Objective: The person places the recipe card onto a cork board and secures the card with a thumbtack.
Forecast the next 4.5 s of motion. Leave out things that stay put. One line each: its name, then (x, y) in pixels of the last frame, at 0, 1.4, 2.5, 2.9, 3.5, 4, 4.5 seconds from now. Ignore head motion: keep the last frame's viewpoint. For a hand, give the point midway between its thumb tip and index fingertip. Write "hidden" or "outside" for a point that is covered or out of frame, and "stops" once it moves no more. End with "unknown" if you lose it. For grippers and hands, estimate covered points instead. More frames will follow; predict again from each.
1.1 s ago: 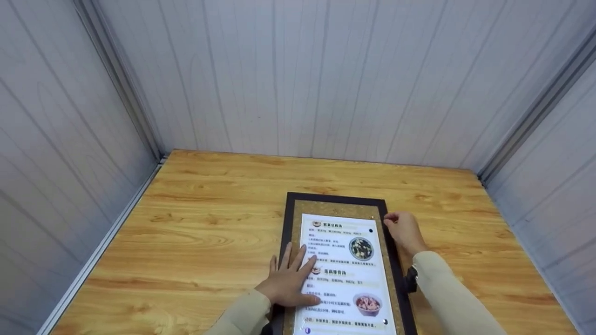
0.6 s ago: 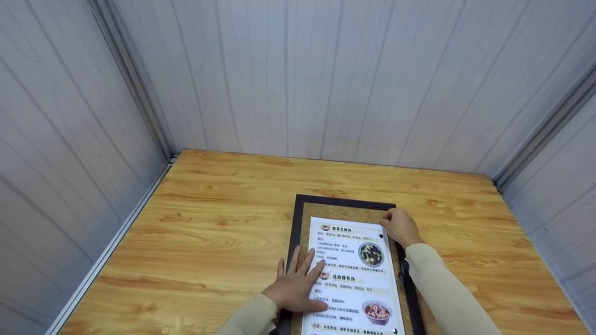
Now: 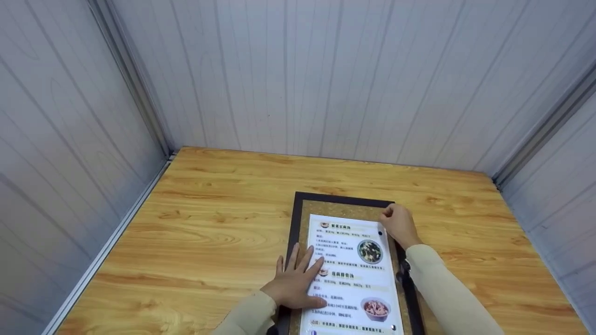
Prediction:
small metal thumbtack: (383, 215) (322, 219) hidden hidden (318, 224) stops
right hand: (379, 215) (318, 218) (314, 222) stops

